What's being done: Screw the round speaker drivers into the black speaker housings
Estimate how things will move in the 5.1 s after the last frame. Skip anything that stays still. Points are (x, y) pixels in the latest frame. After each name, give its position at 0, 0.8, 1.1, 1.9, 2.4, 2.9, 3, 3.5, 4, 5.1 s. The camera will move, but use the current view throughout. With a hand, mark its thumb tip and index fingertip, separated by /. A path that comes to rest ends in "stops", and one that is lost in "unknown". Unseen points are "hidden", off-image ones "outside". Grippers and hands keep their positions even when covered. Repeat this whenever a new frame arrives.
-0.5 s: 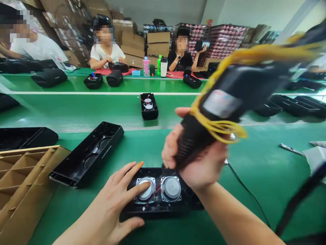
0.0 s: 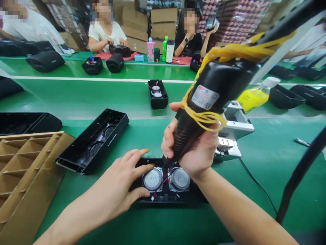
black electric screwdriver with yellow bands: (204, 105) (193, 108) (190, 107) (175, 123) (168, 130) outside outside outside hidden (164, 119)
black speaker housing with two round drivers: (167, 182) (168, 182) (168, 181) (168, 181) (168, 183) (165, 183) (164, 183) (177, 185) (177, 185) (172, 187)
left hand: (146, 185)/(154, 168) (149, 186)/(156, 170) (150, 185)/(157, 170) (148, 183)/(157, 169) (147, 184)/(156, 171) (141, 196)/(149, 173) (139, 192)/(150, 176) (153, 200)/(162, 182) (152, 203)/(161, 186) (154, 209)/(161, 187)
right hand: (219, 117)/(172, 108) (201, 118)/(169, 126) (198, 120)/(169, 134) unknown

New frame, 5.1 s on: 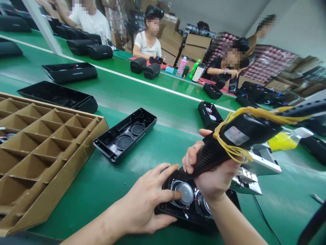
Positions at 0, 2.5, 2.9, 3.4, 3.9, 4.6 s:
black electric screwdriver with yellow bands: (229, 142) outside outside outside (308, 217) outside
black speaker housing with two round drivers: (194, 201) (185, 195) (182, 195) (185, 196) stops
left hand: (170, 217)/(182, 198) (179, 223)/(199, 194) (174, 210)/(199, 195) (185, 219)/(199, 196) (184, 218)/(198, 195) (188, 220)/(197, 196)
right hand: (249, 154)/(201, 133) outside unknown

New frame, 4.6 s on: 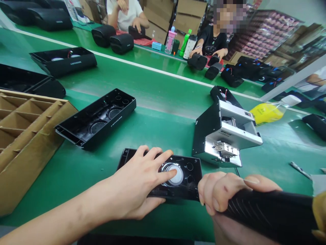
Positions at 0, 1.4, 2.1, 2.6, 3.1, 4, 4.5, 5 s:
black electric screwdriver with yellow bands: (275, 212) hidden outside outside (235, 190) (223, 210) (262, 211) outside
left hand: (164, 197)/(175, 174) (154, 188)/(177, 174) (153, 191)/(177, 173) (155, 198)/(169, 175) (155, 198)/(167, 176) (156, 200)/(166, 177) (154, 199)/(168, 178) (145, 187)/(171, 175)

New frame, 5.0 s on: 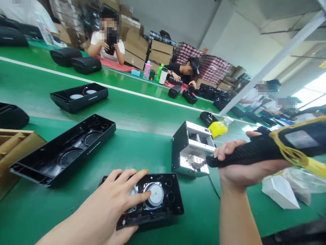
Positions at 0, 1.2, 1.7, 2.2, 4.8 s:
black electric screwdriver with yellow bands: (273, 146) hidden (184, 188) (185, 188) (298, 171)
black speaker housing with two round drivers: (144, 199) (141, 199) (136, 200) (137, 200) hidden
left hand: (126, 217)/(152, 197) (115, 222)/(136, 196) (116, 225)/(135, 198) (118, 224)/(135, 197) unknown

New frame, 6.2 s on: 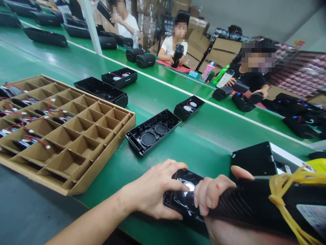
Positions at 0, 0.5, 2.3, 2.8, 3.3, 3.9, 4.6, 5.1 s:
black electric screwdriver with yellow bands: (267, 206) (262, 217) hidden hidden hidden (287, 226) (254, 211) (253, 213)
black speaker housing with two round drivers: (191, 199) (189, 198) (219, 208) (220, 206) (214, 205) (197, 201) (193, 199) (193, 198)
left hand: (179, 222)/(191, 197) (183, 225)/(189, 199) (183, 204)/(191, 209) (185, 207)/(190, 210) (187, 212)/(190, 208) (176, 225)/(188, 191) (176, 219)/(188, 192) (178, 220)/(188, 193)
right hand: (303, 240)/(236, 168) (258, 203)/(224, 185) unknown

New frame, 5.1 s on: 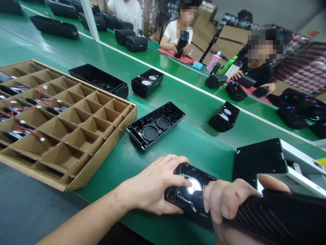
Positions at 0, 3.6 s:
black speaker housing with two round drivers: (199, 195) (238, 78)
empty black speaker housing with mesh grilles: (156, 125) (134, 149)
left hand: (182, 216)/(193, 189) (137, 146)/(139, 145)
right hand: (291, 209)/(265, 191) (105, 114)/(111, 109)

